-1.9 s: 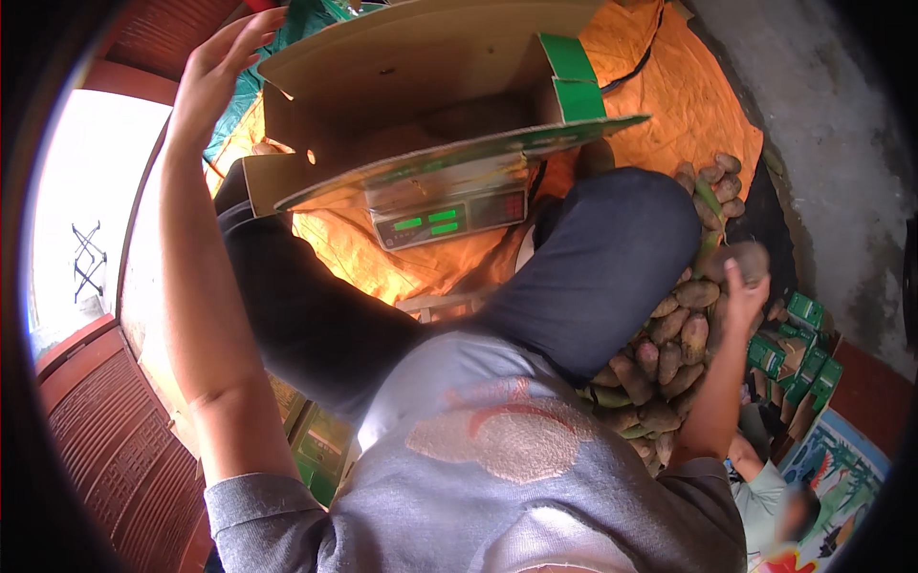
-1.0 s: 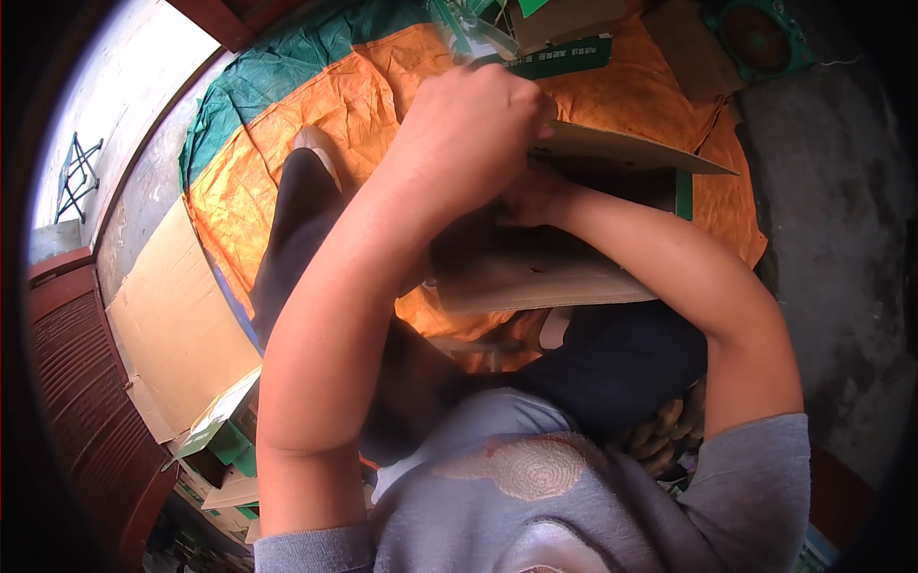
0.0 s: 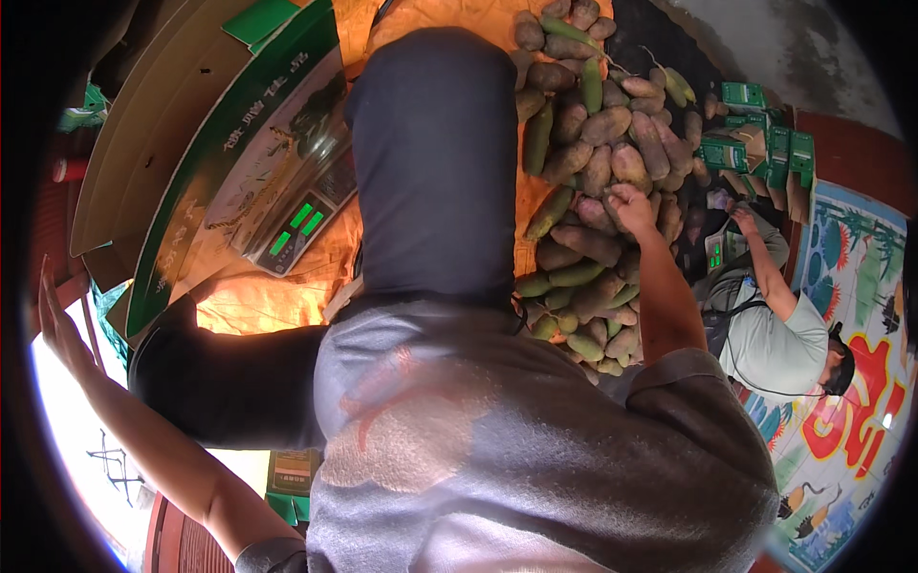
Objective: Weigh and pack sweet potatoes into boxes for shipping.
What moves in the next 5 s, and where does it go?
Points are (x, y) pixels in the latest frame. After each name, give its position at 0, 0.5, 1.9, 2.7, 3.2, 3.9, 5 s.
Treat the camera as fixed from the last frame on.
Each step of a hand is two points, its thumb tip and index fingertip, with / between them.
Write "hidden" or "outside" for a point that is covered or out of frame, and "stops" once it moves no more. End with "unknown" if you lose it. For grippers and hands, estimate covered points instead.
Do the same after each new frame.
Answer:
green cardboard produce box: (208, 158) (208, 158) (161, 218) (205, 172) (207, 171) (207, 171) (193, 173)
oblong brown sweet potato: hidden hidden hidden hidden (608, 248) (599, 247) outside
left hand: (51, 280)/(55, 262) (86, 335)/(82, 326) (87, 230)/(88, 217) (89, 232)/(90, 212) unknown
right hand: (611, 195)/(615, 182) (588, 263)/(605, 228) (151, 106)/(125, 62) unknown

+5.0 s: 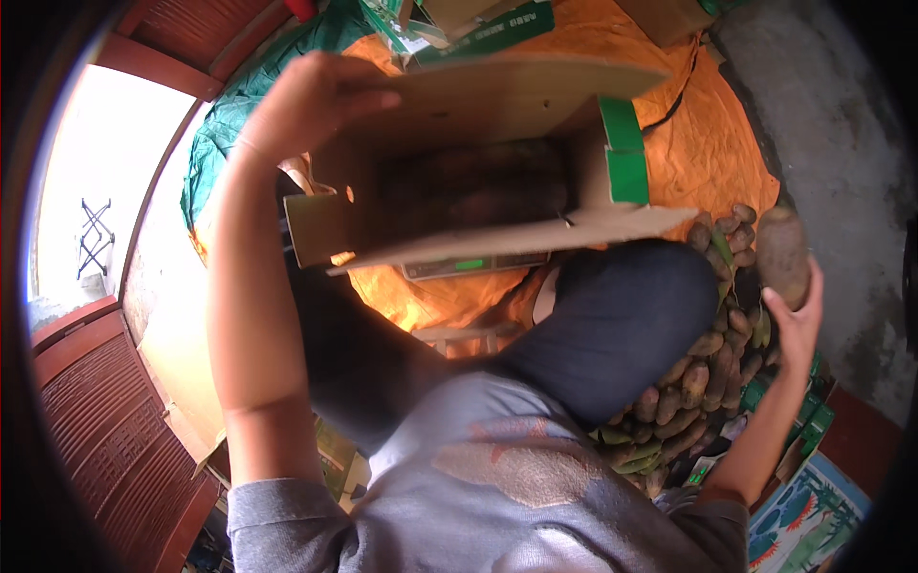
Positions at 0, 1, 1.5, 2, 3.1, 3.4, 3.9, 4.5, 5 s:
brown sweet potato with yellowish tip: hidden hidden hidden hidden (712, 343) (796, 227) (493, 154) (518, 159) (518, 159)
left hand: (387, 99)/(375, 87) (377, 98)/(375, 88) (263, 67)/(268, 31) (242, 178)/(244, 157) (300, 66)/(309, 35) (370, 110)/(368, 74) (370, 87)/(370, 82) (354, 65)/(355, 47) (240, 62)/(260, 56)
right hand: (773, 289)/(806, 253) (747, 154)/(753, 102) (619, 409)/(631, 393) (630, 407)/(643, 404) (699, 345)/(726, 344) (774, 247)/(816, 213) (523, 171)/(498, 125) (745, 284)/(756, 267) (611, 358)/(611, 348)

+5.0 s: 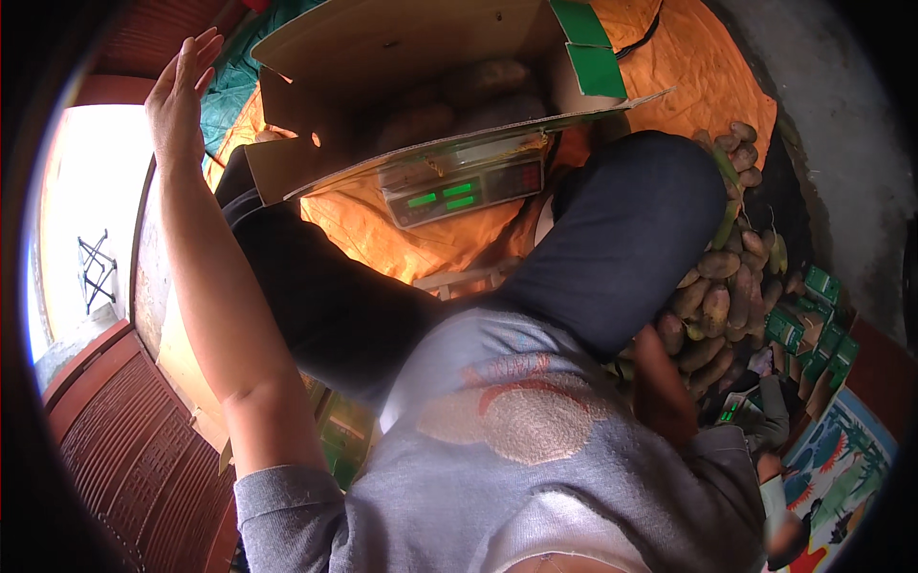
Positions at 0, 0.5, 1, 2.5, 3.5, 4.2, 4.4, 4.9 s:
green cardboard produce box: (438, 97) (438, 97) (438, 97) (438, 97) (396, 86) (406, 96) stops
long brown sweet potato: hidden hidden hidden (763, 238) (410, 82) stops
left hand: (188, 43)/(208, 35) (185, 52)/(192, 43) (172, 86)/(178, 72) (237, 8)/outside (289, 39)/(292, 31) (245, 22)/(246, 6) (233, 29)/(233, 17) (205, 34)/(205, 26)
right hand: (626, 284)/(626, 275) (605, 308)/(611, 301) (711, 304)/(715, 301) (771, 261)/(759, 236) (492, 35)/(505, 5) (637, 308)/(634, 306) (622, 279)/(619, 278) (620, 241)/(620, 239)

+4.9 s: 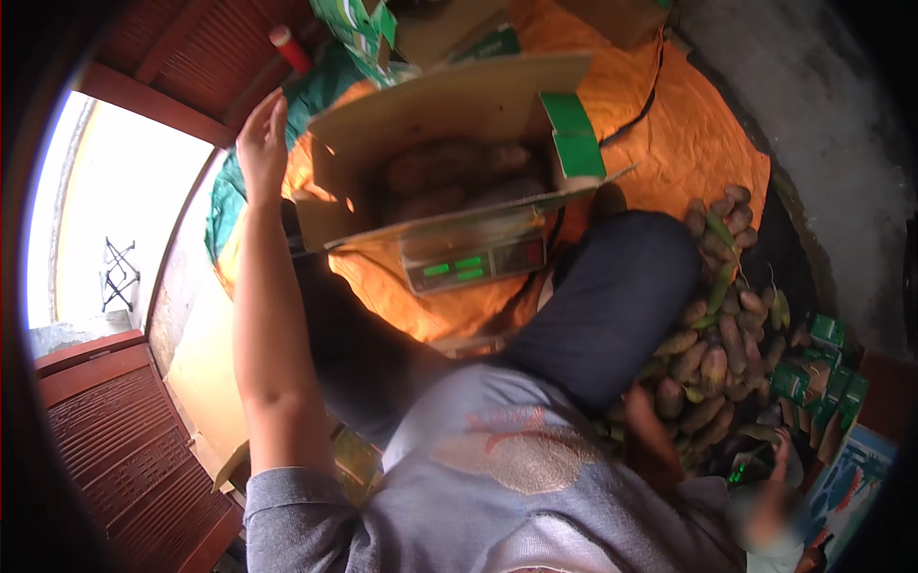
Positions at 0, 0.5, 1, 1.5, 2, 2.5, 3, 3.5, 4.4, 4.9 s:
green cardboard produce box: (445, 158) (445, 158) (445, 158) (445, 158) (454, 168) (459, 155) (251, 241) (221, 397) (223, 420) (223, 420)
left hand: (278, 105)/(276, 95) (782, 489)/(778, 463) (776, 558)/(756, 517) (786, 425)/(764, 356) (368, 87)/(373, 83) (370, 102)/(380, 100) (182, 268)/(186, 263) (163, 393)/(165, 396) (202, 135)/(194, 109) (237, 86)/(218, 63)
right hand: (618, 315)/(618, 314) (688, 213)/(691, 207) (650, 42)/(646, 26) (464, 109)/(456, 86) (550, 223)/(547, 194) (547, 183)/(545, 181) (263, 233)/(265, 232) (248, 418)/(251, 419) (544, 229)/(527, 195) outside

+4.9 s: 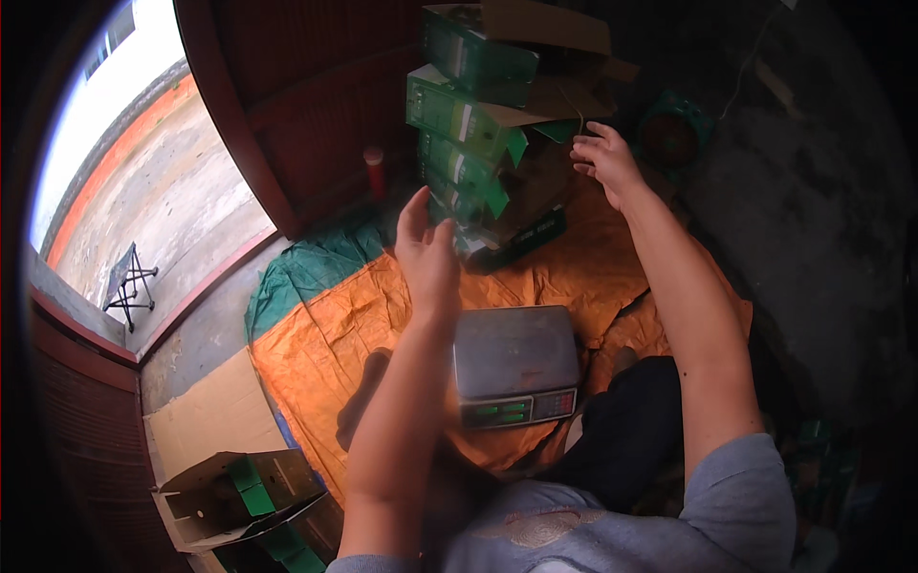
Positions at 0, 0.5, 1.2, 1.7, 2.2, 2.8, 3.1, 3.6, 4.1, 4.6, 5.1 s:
green cardboard box with yellow rope handle: (516, 50) (512, 56) (675, 75) (681, 215) (563, 299) (549, 312) (548, 320) (547, 327) (546, 326) (546, 335) (546, 335)
left hand: (449, 221)/(426, 187) (453, 232)/(438, 206) (486, 242)/(476, 217) (546, 272)/(547, 250) (511, 253)/(507, 248) (555, 315)/(537, 286) (544, 372)/(540, 351) (521, 362)/(518, 357) (529, 365)/(537, 350) (521, 285)/(516, 277) (361, 301)/(360, 289)
right hand: (575, 144)/(586, 124) (508, 77)/(527, 73) (763, 89)/(763, 95) (756, 172)/(761, 174) (596, 243)/(600, 239) (594, 327)/(591, 291) (621, 345)/(617, 337) (616, 354)/(611, 347) (627, 356)/(629, 340) (690, 429)/(695, 419) (629, 501)/(629, 505)

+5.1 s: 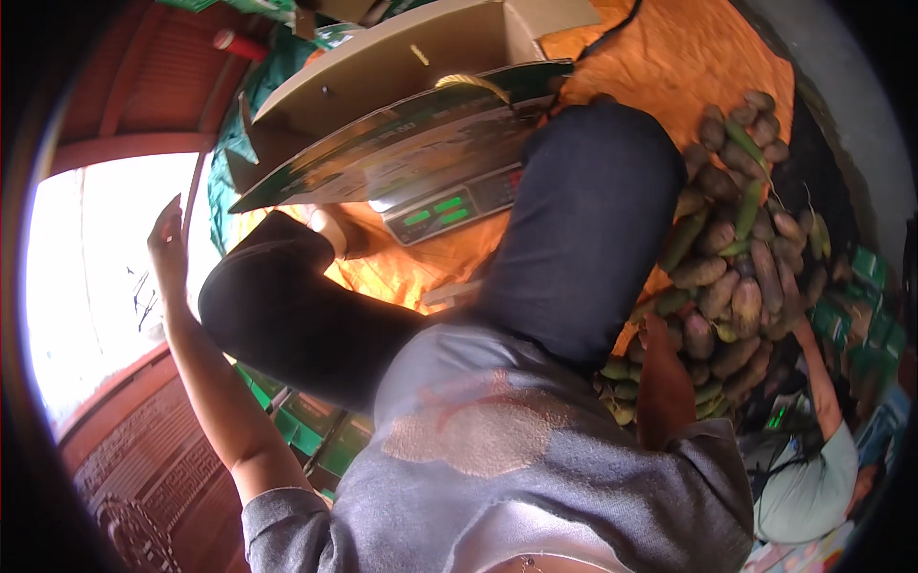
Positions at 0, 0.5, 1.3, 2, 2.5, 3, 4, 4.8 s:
thick green radish: (663, 304) (664, 297) outside hidden hidden hidden hidden hidden
left hand: (174, 213)/(177, 198) (175, 221)/(177, 210) (242, 61)/(258, 51) (258, 120)/(275, 87) (224, 123)/(244, 80) (231, 169)/(214, 147) (207, 155)/(198, 143) (177, 187)/(173, 178)
right hand: (645, 306)/(647, 309) (647, 291)/(653, 306) (595, 1)/outside (366, 162)/(353, 153) (720, 48)/(713, 30) (588, 151)/(586, 130) (648, 298)/(661, 292) (708, 240)/(724, 220)

